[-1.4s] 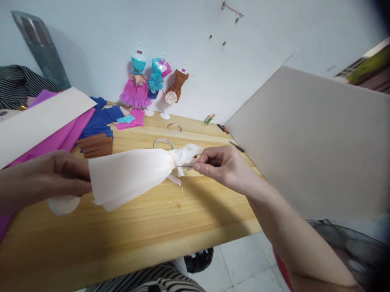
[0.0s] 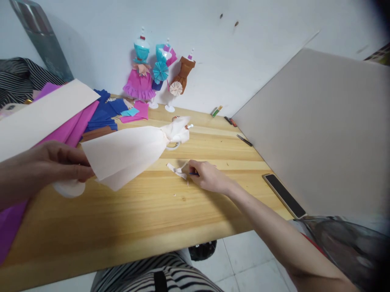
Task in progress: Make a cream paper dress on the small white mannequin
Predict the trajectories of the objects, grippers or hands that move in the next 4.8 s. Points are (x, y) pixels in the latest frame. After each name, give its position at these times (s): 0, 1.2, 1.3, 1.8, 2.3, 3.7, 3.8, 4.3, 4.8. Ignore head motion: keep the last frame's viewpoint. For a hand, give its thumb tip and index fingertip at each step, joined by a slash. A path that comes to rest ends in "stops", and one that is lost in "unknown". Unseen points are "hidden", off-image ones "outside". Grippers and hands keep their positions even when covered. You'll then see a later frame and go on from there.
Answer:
small white mannequin in cream paper dress: (135, 151) (146, 123) (146, 121) (157, 130) (154, 131) (144, 127) (145, 125) (150, 123) (152, 125)
blue thread snips: (186, 169) (172, 173) (170, 172) (173, 168) stops
cream paper scraps: (177, 170) (162, 166) (163, 164) (168, 166) stops
right hand: (193, 176)/(190, 175) (178, 181)/(165, 167) (177, 177)/(167, 168) (224, 80)/(206, 75) (183, 55)/(192, 77) (177, 54)/(163, 45) (190, 67)/(182, 54) (177, 99)/(179, 98) (174, 105)/(173, 101)

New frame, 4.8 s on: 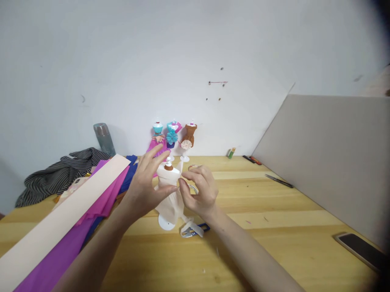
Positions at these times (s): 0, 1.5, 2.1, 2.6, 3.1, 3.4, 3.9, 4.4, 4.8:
left hand: (175, 182)/(171, 153) (172, 178)/(170, 157) (171, 178)/(171, 159) (174, 180)/(169, 160) (176, 183)/(172, 162) (176, 183)/(172, 163) (177, 184)/(173, 162) (180, 187)/(176, 164) (180, 192)/(169, 155)
right hand: (184, 178)/(181, 178) (185, 180)/(183, 185) (183, 184)/(180, 186) (186, 179)/(184, 182) (187, 177)/(179, 172) (189, 177)/(182, 172) (189, 174)/(182, 170) (188, 172)/(178, 167) (185, 172)/(177, 170)

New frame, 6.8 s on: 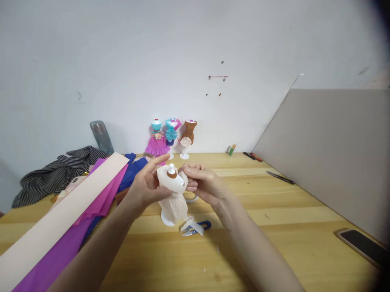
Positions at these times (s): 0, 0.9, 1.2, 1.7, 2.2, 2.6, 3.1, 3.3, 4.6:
small white mannequin in cream paper dress: (172, 197) (168, 196) (165, 195) (162, 193) (165, 194) (167, 200) (169, 198) (168, 198) (162, 205)
left hand: (173, 192)/(169, 157) (173, 185)/(164, 155) (171, 177)/(157, 152) (168, 171)/(150, 148) (171, 175)/(153, 149) (175, 179)/(154, 150) (177, 180)/(156, 149) (177, 180)/(156, 149) (173, 177)/(158, 152)
right hand: (184, 170)/(191, 179) (183, 168)/(178, 168) (176, 172)/(177, 167) (172, 177)/(173, 171) (186, 170)/(183, 163) (180, 181)/(175, 179) (188, 173)/(185, 175) (186, 173)/(185, 177) (161, 194)/(154, 179)

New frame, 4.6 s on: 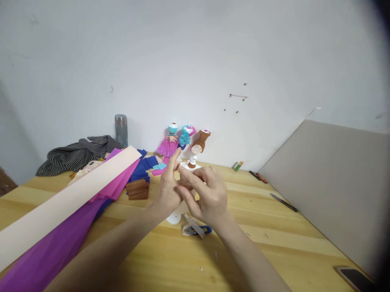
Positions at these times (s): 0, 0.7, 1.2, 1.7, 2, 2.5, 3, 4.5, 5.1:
small white mannequin in cream paper dress: (182, 195) (183, 197) (187, 196) (187, 195) (187, 195) (190, 193) (191, 192) (193, 189) (189, 194)
left hand: (193, 174)/(182, 150) (194, 177)/(185, 148) (198, 181)/(186, 150) (200, 183)/(187, 150) (198, 180)/(188, 150) (196, 180)/(192, 153) (195, 177)/(188, 153) (205, 159)/(193, 163) (196, 164)/(195, 166)
right hand: (185, 185)/(181, 170) (182, 188)/(181, 173) (199, 187)/(194, 180) (208, 167)/(202, 161) (206, 161)/(197, 161) (209, 162)/(201, 160) (211, 160)/(205, 156) (200, 172)/(195, 170) (195, 185)/(195, 183)

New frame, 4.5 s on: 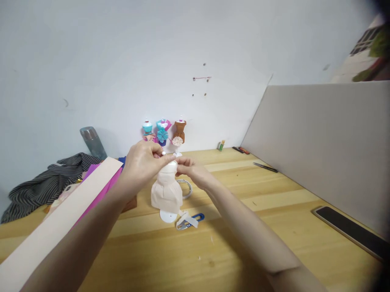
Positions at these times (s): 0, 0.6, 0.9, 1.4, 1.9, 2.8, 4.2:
small white mannequin in cream paper dress: (168, 189) (157, 199) (155, 201) (154, 201) (154, 199) (150, 198) (148, 193)
left hand: (171, 156)/(161, 163) (158, 165)/(160, 167) (156, 167)/(157, 167) (156, 169)/(157, 169) (154, 170)/(156, 170) (139, 163)/(149, 161) (137, 168)/(139, 174)
right hand: (173, 169)/(170, 168) (167, 185)/(168, 183) (156, 186)/(160, 188) (157, 179)/(162, 183) (159, 176)/(164, 180) (144, 157)/(139, 158) (147, 155)/(143, 159)

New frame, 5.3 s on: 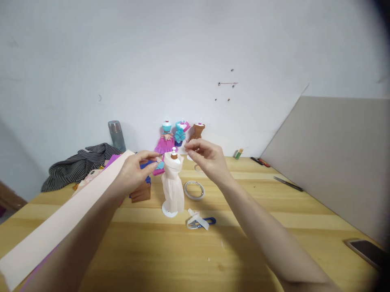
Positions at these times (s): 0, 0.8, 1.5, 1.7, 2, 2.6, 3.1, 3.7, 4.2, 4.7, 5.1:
small white mannequin in cream paper dress: (173, 184) (174, 184) (174, 183) (175, 183) (176, 181) (174, 183) (172, 183) (172, 182) (172, 183) (169, 186) (163, 186)
cream paper scraps: (197, 218) (197, 218) (197, 218) (197, 218) (197, 218) (197, 218) (197, 218) (200, 202) (212, 202) (227, 203) (227, 203)
left hand: (160, 164)/(161, 158) (174, 181)/(171, 168) (175, 178)/(170, 165) (176, 178)/(172, 168) (179, 178)/(175, 170) (174, 180)/(173, 166) (176, 187)/(169, 165) (172, 187)/(161, 168) (179, 178)/(168, 165) (175, 181)/(170, 170) (166, 178)/(163, 170)
right hand: (188, 152)/(184, 150) (184, 160)/(179, 164) (181, 170)/(181, 169) (178, 171)/(181, 172) (179, 171)/(182, 172) (177, 171)/(179, 170) (190, 198)/(190, 199) (201, 200)/(204, 205) (211, 198)/(204, 195) (190, 193)/(185, 187) (179, 212)/(173, 206)

